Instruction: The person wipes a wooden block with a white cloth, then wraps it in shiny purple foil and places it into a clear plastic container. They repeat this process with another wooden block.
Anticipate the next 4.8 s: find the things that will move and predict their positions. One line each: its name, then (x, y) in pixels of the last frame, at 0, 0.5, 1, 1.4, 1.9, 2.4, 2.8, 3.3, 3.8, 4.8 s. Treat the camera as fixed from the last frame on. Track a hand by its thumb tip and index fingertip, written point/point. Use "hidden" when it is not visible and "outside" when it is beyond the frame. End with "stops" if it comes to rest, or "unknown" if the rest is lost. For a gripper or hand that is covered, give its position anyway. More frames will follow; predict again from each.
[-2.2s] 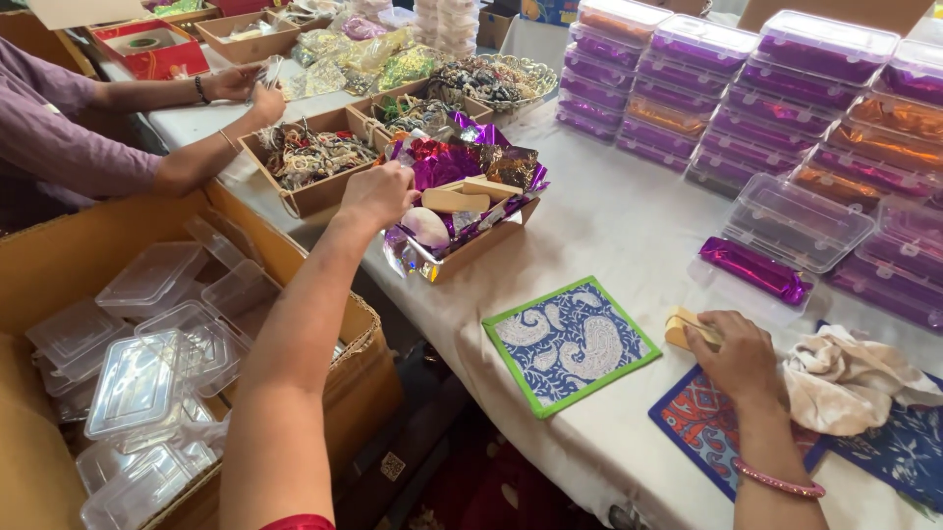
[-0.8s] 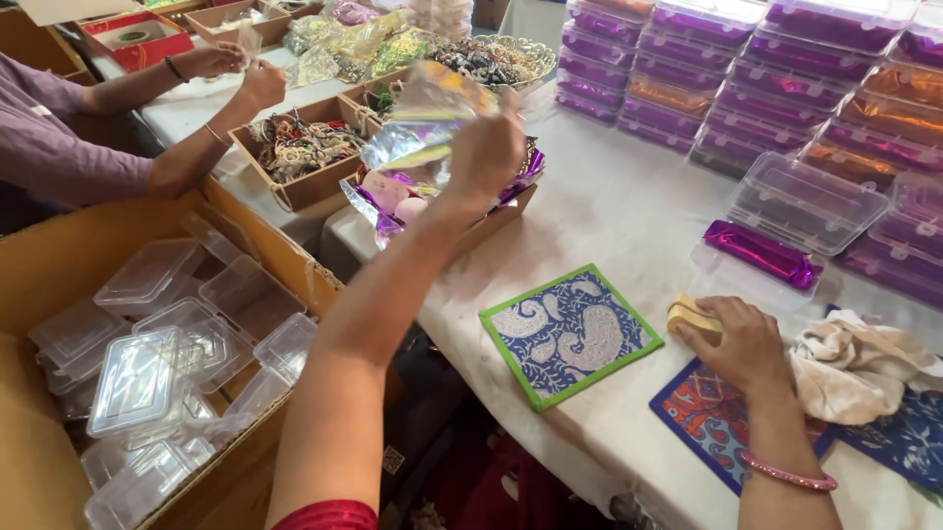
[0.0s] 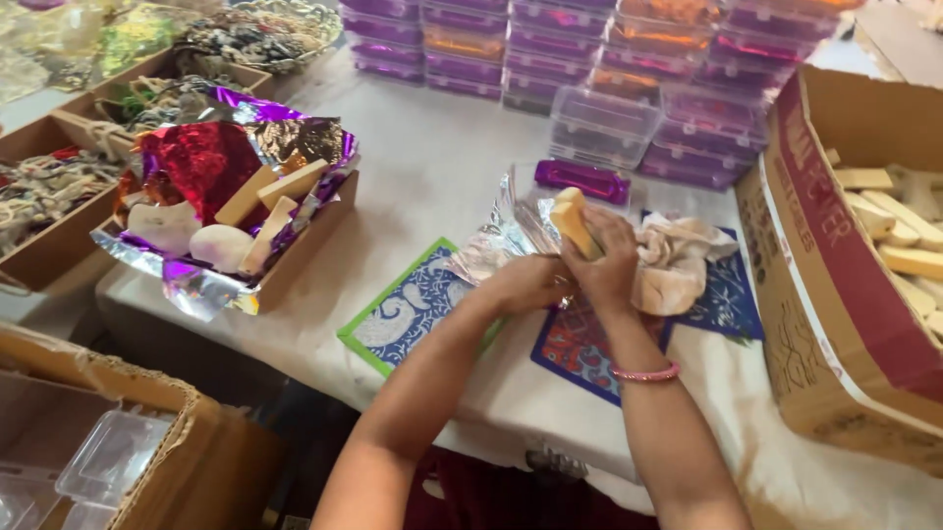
purple and silver foil sheet: (498, 243) (528, 278) (533, 265) (541, 237) (534, 238) (536, 253) (537, 251) (534, 254) (528, 247) (523, 266)
wooden block: (573, 221) (557, 245) (538, 255) (536, 254) (524, 259) hidden hidden hidden hidden hidden
left hand: (567, 295)/(572, 286) (539, 268)/(519, 212) (528, 288)/(526, 212) (519, 278)/(527, 242) (509, 270)/(516, 246) (512, 258)/(504, 250) (504, 253)/(500, 245) (522, 260)/(515, 252) (522, 255)/(512, 252) (534, 273)/(531, 262)
right hand: (567, 239)/(587, 212) (554, 262)/(561, 238) (534, 272)/(533, 245) (532, 332)/(529, 297) (545, 290)/(540, 283) (551, 263)/(551, 258) (555, 263)/(562, 263) (543, 269)/(551, 261) (528, 263)/(535, 258) (533, 295)/(542, 269)

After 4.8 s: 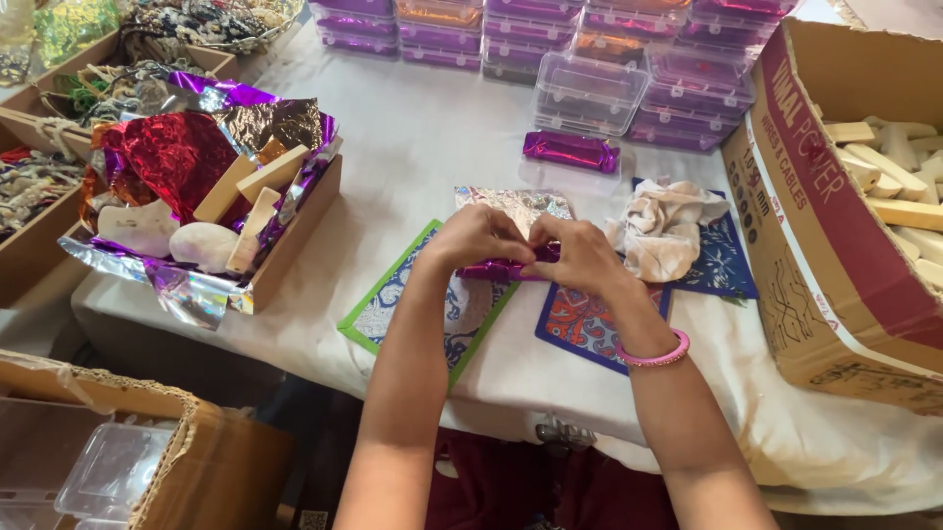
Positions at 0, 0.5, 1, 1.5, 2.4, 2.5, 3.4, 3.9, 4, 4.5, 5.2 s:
purple and silver foil sheet: (513, 243) (519, 231) (525, 224) (525, 226) (525, 228) (526, 230) (543, 231) (535, 231) stops
left hand: (525, 250)/(520, 239) (508, 273)/(507, 232) (514, 262)/(506, 231) (527, 247)/(500, 234) (510, 215)/(504, 217) (508, 211)/(504, 211) (532, 215)/(528, 214) (516, 205)/(513, 204) (518, 203)/(510, 190) (522, 201)/(507, 187) (517, 211)/(520, 202)
right hand: (525, 273)/(533, 245) (524, 261)/(535, 225) (555, 200)/(544, 200) (541, 247)/(536, 227) (549, 236)/(543, 223) (549, 236)/(544, 220) (549, 204)/(567, 191) (556, 209)/(562, 206) (557, 206)/(565, 205) (560, 217)/(562, 191) (556, 215)/(555, 210)

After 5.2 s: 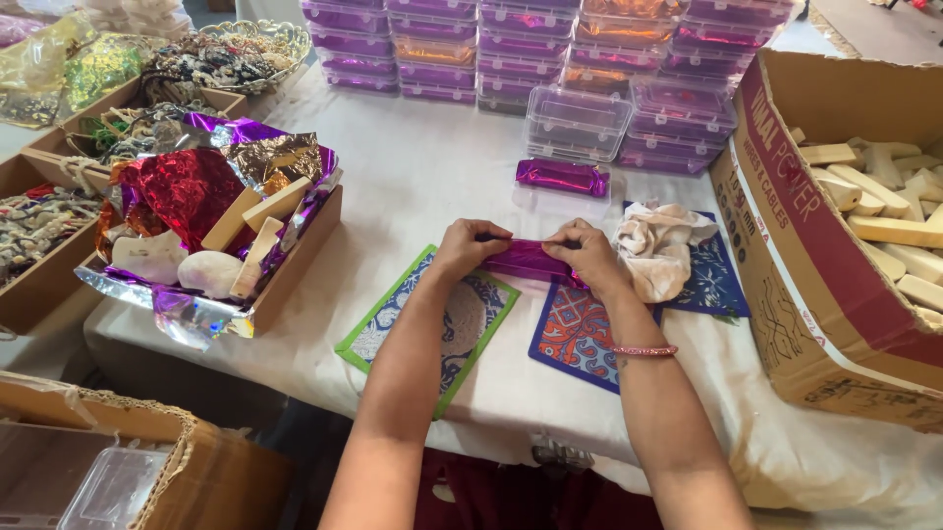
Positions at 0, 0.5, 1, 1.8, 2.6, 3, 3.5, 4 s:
purple and silver foil sheet: (526, 259) (517, 247) (512, 240) (559, 182) (540, 181) (542, 178) (547, 180) (552, 186)
left hand: (506, 245)/(509, 237) (498, 235)/(499, 227) (508, 254)/(506, 227) (507, 216)/(479, 170) (500, 217)/(490, 203) (535, 192)/(517, 153) (537, 192)/(515, 178) (533, 185)/(506, 153)
right hand: (545, 249)/(544, 244) (530, 261)/(533, 234) (532, 256)/(528, 231) (575, 174)/(567, 162) (555, 188)/(553, 178) (558, 185)/(577, 165) (557, 191)/(577, 178) (570, 136)/(613, 92)

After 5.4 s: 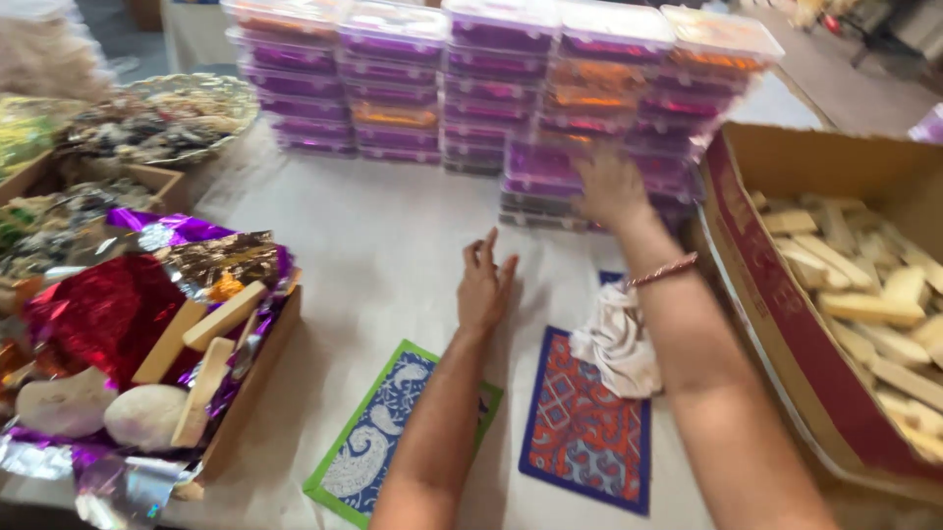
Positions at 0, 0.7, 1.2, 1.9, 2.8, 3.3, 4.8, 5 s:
wooden block: hidden hidden hidden hidden hidden hidden (840, 239) (769, 243)
left hand: (514, 258)/(493, 232) (498, 259)/(497, 253) (498, 267)/(495, 261) (499, 266)/(497, 263) (504, 268)/(499, 266) (507, 271)/(501, 267) (510, 266)/(505, 258) (523, 289)/(512, 275)
right hand: (570, 200)/(573, 158) outside (911, 336)/(920, 320) (904, 331)/(905, 267) (895, 289)/(888, 241) (860, 316)/(867, 271) (873, 263)/(872, 241) (814, 282)/(819, 244)

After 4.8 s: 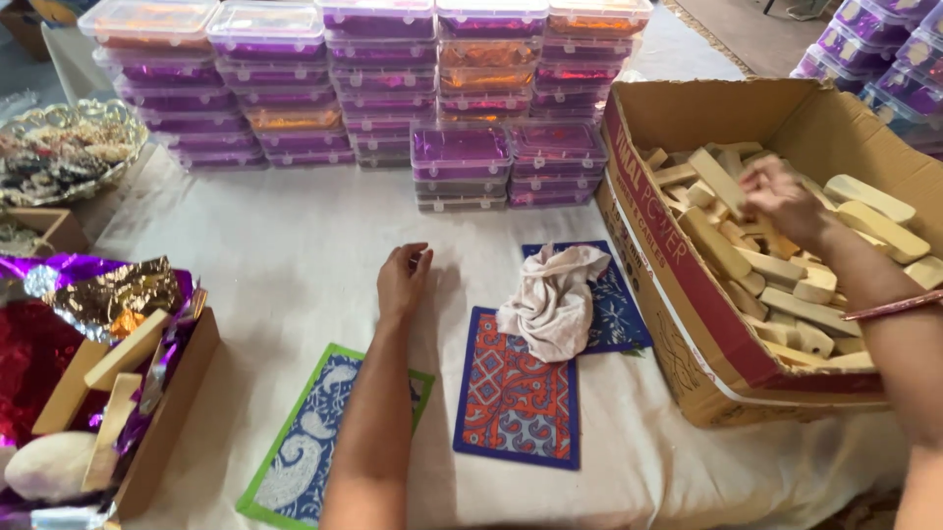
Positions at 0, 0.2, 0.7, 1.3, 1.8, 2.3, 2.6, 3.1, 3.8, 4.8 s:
white cloth: (553, 300) (553, 300) (553, 300) (416, 368) (433, 377) (446, 318) (455, 304) (454, 299) (482, 286) (477, 300)
wooden block: (718, 183) (636, 201) (411, 323) hidden hidden (434, 289) (429, 340) (435, 328) (445, 311) (448, 320)
wooden block: hidden (696, 221) (445, 372) stops
left hand: (429, 252)/(424, 245) (446, 272)/(435, 260) (409, 291)/(424, 279) (395, 314)/(402, 287) (414, 313)/(428, 290) (442, 286)/(443, 268) (430, 280)/(459, 280) (442, 279)/(453, 269) (458, 288)/(459, 263) (458, 290)/(469, 278)
right hand: (745, 200)/(744, 181) (680, 224)/(680, 189) (429, 325)/(440, 314) (423, 377)/(406, 357) (441, 348)/(446, 310) (455, 306)/(462, 273) (453, 299)/(461, 266) (445, 297)/(453, 260) (478, 276)/(483, 249) (473, 270)/(475, 247)

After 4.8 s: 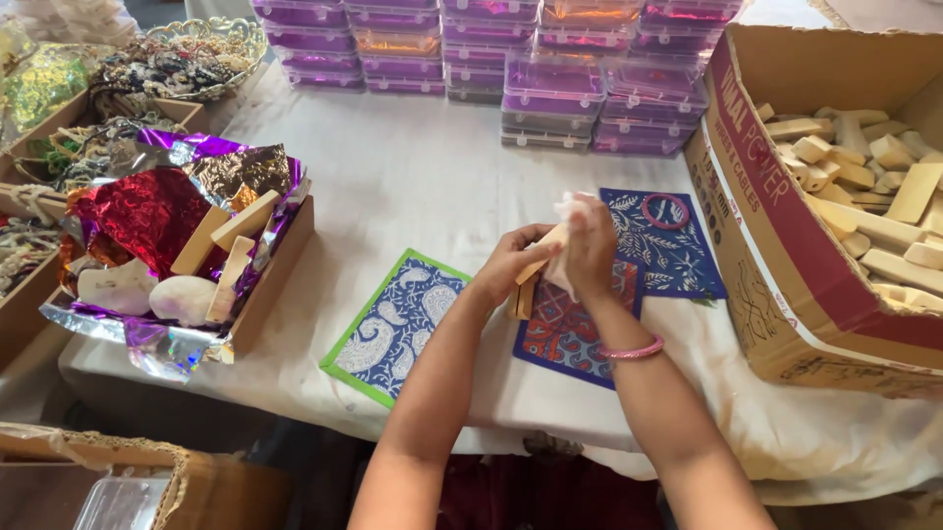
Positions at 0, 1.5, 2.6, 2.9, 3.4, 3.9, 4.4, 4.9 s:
white cloth: (567, 243) (557, 237) (574, 238) (540, 228) (528, 243) (565, 255) (551, 258) (552, 259)
wooden block: (541, 253) (476, 248) (476, 248) (476, 248) (476, 248) (456, 254) (520, 256) (521, 260)
wooden block: (523, 297) (532, 271) (542, 251) (523, 275) (524, 278) stops
left hand: (546, 236)/(558, 228) (535, 240)/(544, 235) (553, 235)/(560, 225) (523, 227)/(546, 224) (517, 223)/(544, 226) (529, 242)/(521, 221) (523, 255)/(515, 237) (528, 272)/(522, 242)
right hand: (568, 215)/(572, 196) (538, 234)/(540, 205) (589, 211)/(585, 197) (516, 259)/(515, 222) (509, 259)/(511, 228) (576, 216)/(579, 206) (541, 237)/(548, 217) (544, 238)/(549, 218)

